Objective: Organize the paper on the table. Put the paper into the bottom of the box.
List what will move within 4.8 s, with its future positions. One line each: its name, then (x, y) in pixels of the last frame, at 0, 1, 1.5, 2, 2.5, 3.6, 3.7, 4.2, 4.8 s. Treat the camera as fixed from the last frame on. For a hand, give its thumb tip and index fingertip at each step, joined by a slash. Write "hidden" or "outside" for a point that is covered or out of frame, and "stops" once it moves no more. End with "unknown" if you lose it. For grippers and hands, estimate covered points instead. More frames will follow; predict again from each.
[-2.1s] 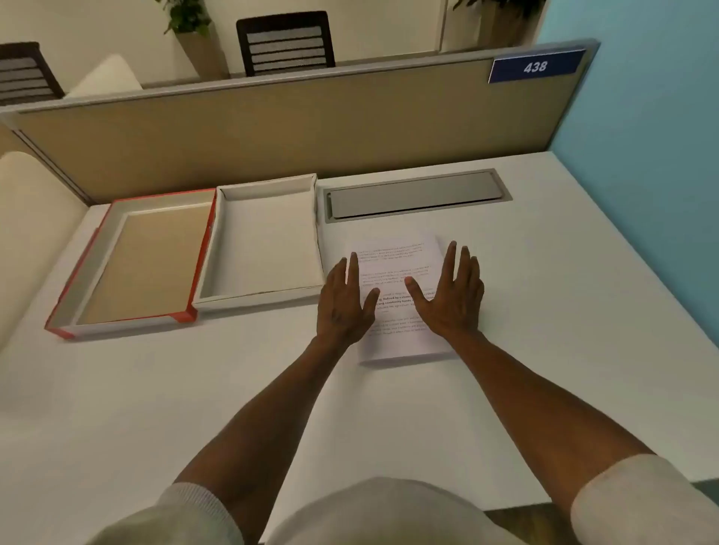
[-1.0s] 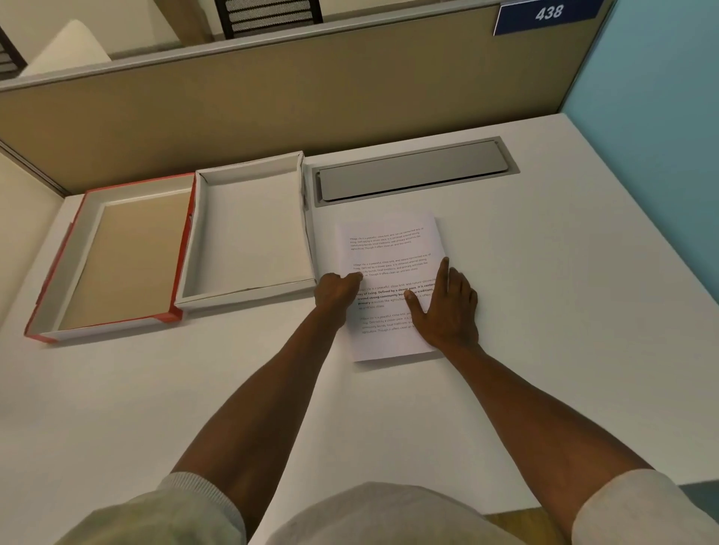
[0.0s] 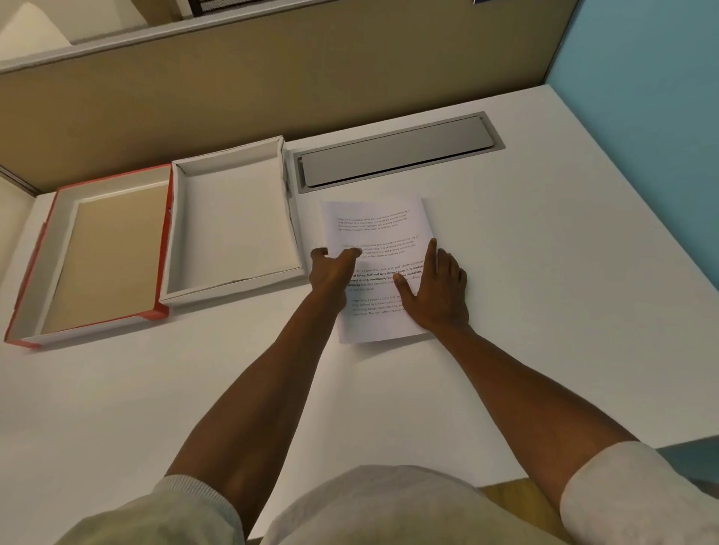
stack of printed paper: (380, 270) (383, 262) (384, 234) (383, 253) (382, 259) (365, 281) (347, 285) (228, 253) (210, 212)
left hand: (357, 250)/(334, 253) (351, 235)/(343, 231) (335, 234)/(322, 216) (338, 271)/(318, 242) (338, 283)/(317, 251) (307, 309)/(302, 283) (293, 312)/(288, 286) (183, 261)/(179, 250) (176, 208)/(176, 212)
right hand: (397, 276)/(434, 244) (412, 257)/(449, 238) (435, 216)/(435, 209) (413, 259)/(426, 234) (416, 268)/(428, 243) (403, 304)/(414, 283) (390, 306)/(399, 288) (272, 250)/(286, 235) (248, 203)/(261, 202)

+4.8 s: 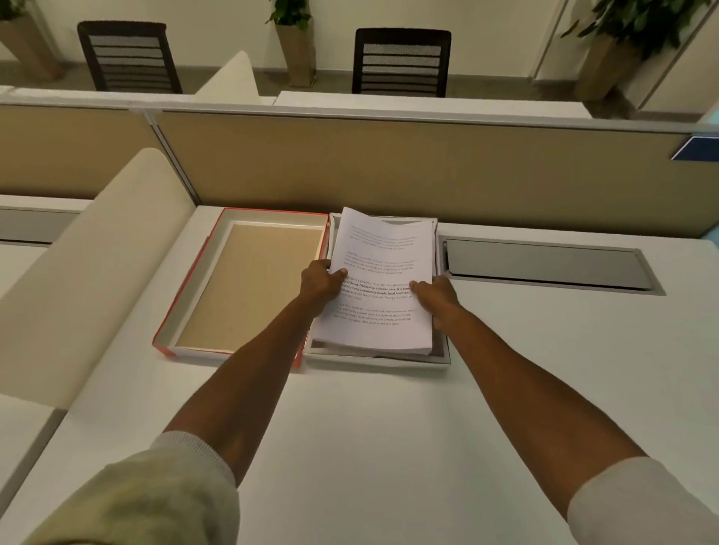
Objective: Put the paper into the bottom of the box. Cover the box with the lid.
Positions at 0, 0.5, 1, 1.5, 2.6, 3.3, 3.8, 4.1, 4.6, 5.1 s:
stack of printed paper: (380, 283) (381, 275) (380, 277) (377, 278) (363, 296) stops
orange-edged box lid: (252, 283) (252, 283) (252, 283) (252, 283) (252, 283) (248, 283) (255, 261) (266, 256) (273, 231) (335, 259)
left hand: (347, 269)/(339, 269) (357, 267)/(345, 265) (358, 274)/(345, 258) (363, 292)/(352, 271) (227, 339)/(165, 337) (213, 329)/(163, 326) (248, 304)/(187, 286) (260, 296)/(206, 275) (233, 293)/(265, 303) (292, 319)/(278, 298)
right hand: (412, 283)/(418, 282) (412, 277)/(422, 279) (407, 289)/(427, 278) (389, 305)/(407, 284) (296, 375)/(294, 337) (290, 360)/(297, 323) (212, 197)/(227, 217) (215, 214)/(219, 216) (266, 189)/(259, 185) (407, 258)/(398, 253)

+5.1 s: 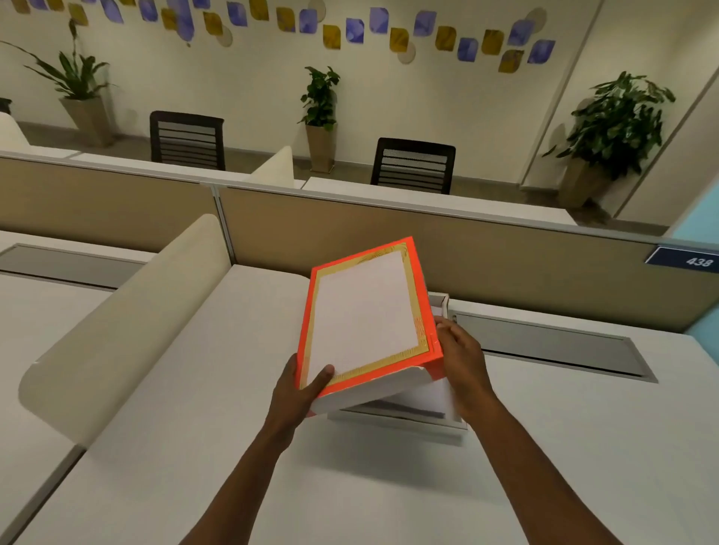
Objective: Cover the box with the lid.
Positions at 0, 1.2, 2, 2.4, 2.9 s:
orange-edged box lid: (364, 320) (400, 346) stops
left hand: (331, 368)/(312, 350) (376, 384)/(345, 354) (377, 391)/(337, 354) (377, 392)/(345, 357) (379, 420)/(357, 369)
right hand: (436, 322)/(427, 318) (458, 392)/(464, 378) (444, 399)/(461, 376) (430, 405)/(453, 378) (427, 426)/(450, 388)

